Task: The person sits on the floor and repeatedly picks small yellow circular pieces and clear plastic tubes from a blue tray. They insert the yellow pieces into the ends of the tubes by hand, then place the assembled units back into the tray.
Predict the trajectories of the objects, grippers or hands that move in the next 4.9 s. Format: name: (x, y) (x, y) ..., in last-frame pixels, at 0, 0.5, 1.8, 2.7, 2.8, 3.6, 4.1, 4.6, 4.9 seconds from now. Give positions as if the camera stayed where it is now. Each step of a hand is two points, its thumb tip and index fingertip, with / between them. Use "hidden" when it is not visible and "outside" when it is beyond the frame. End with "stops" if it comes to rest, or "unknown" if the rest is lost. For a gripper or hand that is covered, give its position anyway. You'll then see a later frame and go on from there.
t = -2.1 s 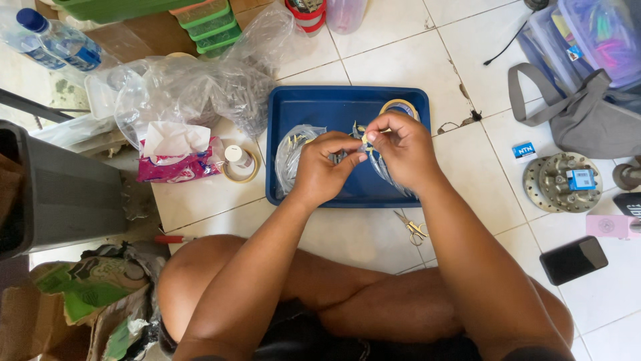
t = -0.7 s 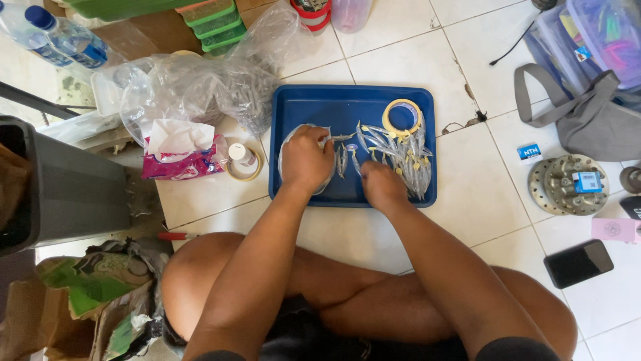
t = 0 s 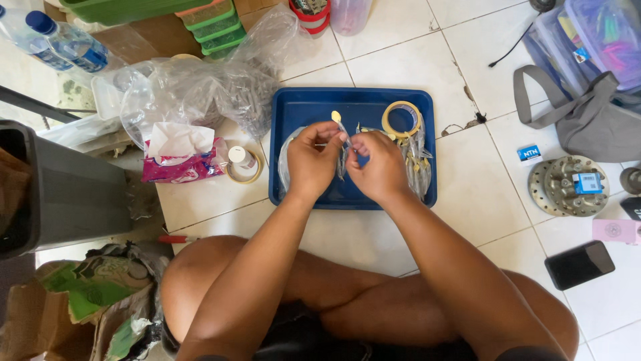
translucent soft lure with yellow tip: (340, 128) (350, 136) (360, 147) (357, 139) (357, 140) hidden hidden hidden hidden
translucent soft lure with yellow tip: (338, 163) (338, 163) (338, 163) (338, 163) (338, 163) (338, 163) (355, 149) (362, 140) (360, 139)
left hand: (343, 136)/(336, 125) (354, 140)/(349, 129) (362, 148)/(364, 142) (360, 145)/(357, 134) (361, 146)/(357, 135) (315, 154)/(308, 147) (342, 147)/(346, 136) (361, 148)/(357, 134) (362, 146)/(356, 135)
right hand: (353, 151)/(353, 145) (360, 131)/(359, 128) (362, 135)/(362, 135) (364, 127)/(361, 134) (363, 128)/(362, 134) (347, 193)/(342, 182) (366, 158)/(363, 154) (367, 131)/(368, 125) (365, 132)/(366, 129)

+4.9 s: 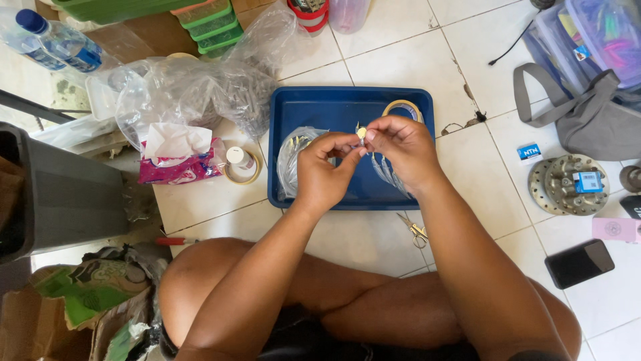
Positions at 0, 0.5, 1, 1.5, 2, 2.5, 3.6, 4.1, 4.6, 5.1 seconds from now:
translucent soft lure with yellow tip: (362, 140) (363, 146) (361, 149) (363, 141) (341, 135) hidden hidden hidden hidden hidden
translucent soft lure with yellow tip: (345, 162) (345, 162) (345, 162) (345, 162) (345, 162) (346, 160) (352, 133) (362, 136) (366, 141) (367, 148)
left hand: (363, 148)/(357, 136) (365, 151)/(363, 139) (367, 154)/(368, 139) (365, 153)/(363, 138) (339, 148)/(338, 135) (310, 157)/(308, 153) (349, 140)/(351, 129) (362, 145)/(360, 134) (366, 149)/(365, 138) (369, 153)/(370, 144)
right hand: (366, 134)/(367, 130) (368, 134)/(366, 131) (365, 137)/(364, 132) (373, 132)/(370, 128) (362, 139)/(356, 131) (355, 190)/(347, 171) (350, 151)/(350, 147) (367, 126)/(367, 124) (370, 127)/(369, 125) (368, 135)/(367, 135)

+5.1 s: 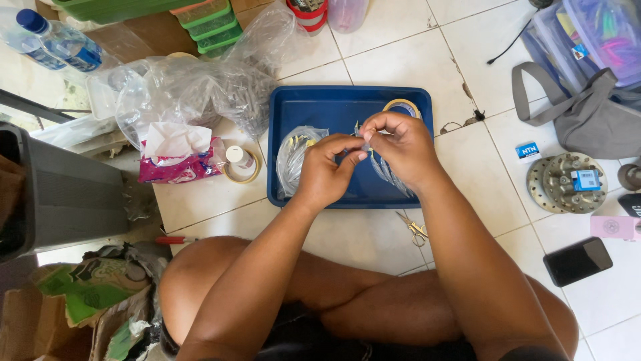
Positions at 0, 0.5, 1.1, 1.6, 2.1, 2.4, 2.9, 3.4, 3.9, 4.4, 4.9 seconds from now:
translucent soft lure with yellow tip: (365, 145) (329, 133) hidden hidden hidden hidden hidden hidden hidden hidden hidden
translucent soft lure with yellow tip: hidden hidden hidden (364, 134) (365, 131) (371, 137) (371, 140) (372, 144) (363, 127) (363, 120) (374, 122)
left hand: (367, 151)/(368, 141) (325, 143)/(325, 135) (319, 150)/(312, 142) (360, 150)/(361, 134) (367, 151)/(361, 134) (374, 157)/(367, 142) (371, 157)/(365, 142) (371, 159)/(366, 145) (359, 144)/(362, 133) (356, 129)/(356, 115) (372, 127)/(373, 113)
right hand: (366, 133)/(365, 133) (380, 124)/(379, 111) (374, 177)/(370, 174) (363, 138)/(369, 125) (370, 127)/(371, 117) (377, 124)/(377, 121) (375, 123)/(372, 121) (372, 128)/(370, 126) (380, 111)/(373, 112) (384, 122)/(387, 116) (398, 128)/(401, 127)

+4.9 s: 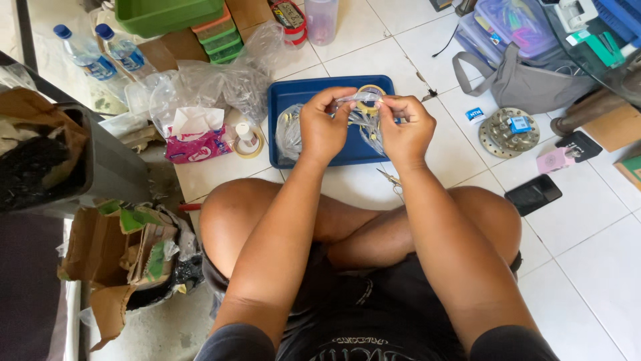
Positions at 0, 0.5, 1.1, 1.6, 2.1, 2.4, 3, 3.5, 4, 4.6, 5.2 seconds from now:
translucent soft lure with yellow tip: (358, 97) (350, 116) hidden hidden hidden hidden hidden hidden hidden hidden hidden
translucent soft lure with yellow tip: hidden hidden hidden hidden hidden hidden (356, 130) (357, 126) (369, 136) (374, 141) (365, 140)
left hand: (356, 103)/(355, 88) (342, 125)/(348, 116) (289, 140)/(293, 138) (284, 135)/(285, 134) (328, 131)/(329, 124) (323, 123)/(323, 119) (360, 133)/(356, 125) (359, 134)/(356, 124) (374, 147)/(368, 135) (375, 149)/(372, 139) (365, 147)/(366, 138)
right hand: (382, 101)/(384, 101) (360, 110)/(357, 108) (397, 143)/(394, 140) (407, 143)/(403, 141) (402, 155)/(404, 154) (397, 141)/(394, 141) (357, 145)/(353, 144) (357, 142)/(359, 133) (376, 129)/(377, 128) (381, 127)/(381, 125) (373, 129)/(370, 126)

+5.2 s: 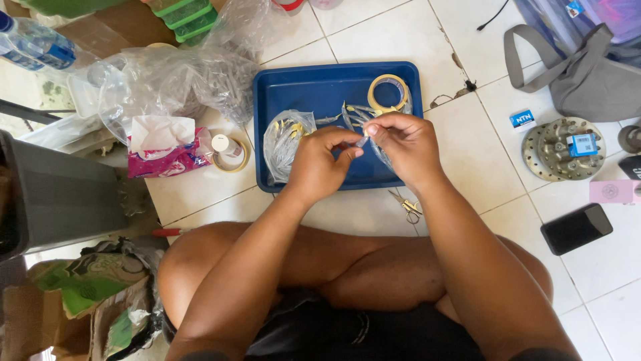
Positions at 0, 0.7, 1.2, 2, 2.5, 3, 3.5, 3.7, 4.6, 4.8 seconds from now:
translucent soft lure with yellow tip: hidden hidden hidden (366, 135) (369, 134) (365, 138) (367, 141) (366, 135) (368, 149) (369, 150)
left hand: (362, 148)/(363, 138) (275, 137)/(273, 142) (301, 134)/(293, 127) (365, 150)/(367, 137) (369, 150)/(367, 137) (361, 143)/(364, 131) (362, 148)/(366, 137) (362, 145)/(367, 133) (364, 155)/(376, 144) (365, 155)/(376, 144)
right hand: (370, 128)/(367, 125) (400, 144)/(397, 143) (390, 158)/(390, 157) (363, 132)/(366, 127) (377, 121)/(375, 120) (376, 122)/(375, 120) (370, 127)/(371, 124) (373, 123)/(369, 118) (368, 125)/(372, 122) (372, 125)/(372, 124)

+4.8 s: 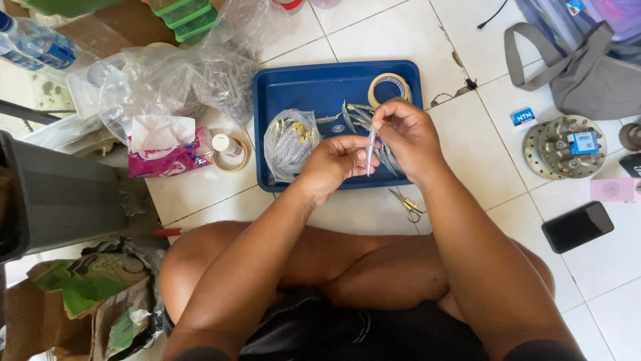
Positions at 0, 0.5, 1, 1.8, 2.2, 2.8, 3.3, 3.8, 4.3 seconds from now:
translucent soft lure with yellow tip: hidden hidden hidden (358, 138) (349, 136) (344, 133) (338, 144) (340, 141) (343, 156)
left hand: (366, 153)/(377, 143) (293, 135)/(292, 138) (287, 142)/(283, 141) (358, 154)/(356, 141) (350, 151)/(346, 139) (339, 143)/(342, 131) (338, 148)/(344, 137) (335, 144)/(341, 134) (342, 157)/(350, 146)
right hand: (373, 123)/(374, 122) (394, 135)/(391, 132) (395, 161)/(400, 164) (358, 143)/(359, 135) (354, 133)/(355, 126) (351, 124)/(351, 124) (346, 135)/(345, 133) (348, 132)/(347, 122) (346, 131)/(347, 130)

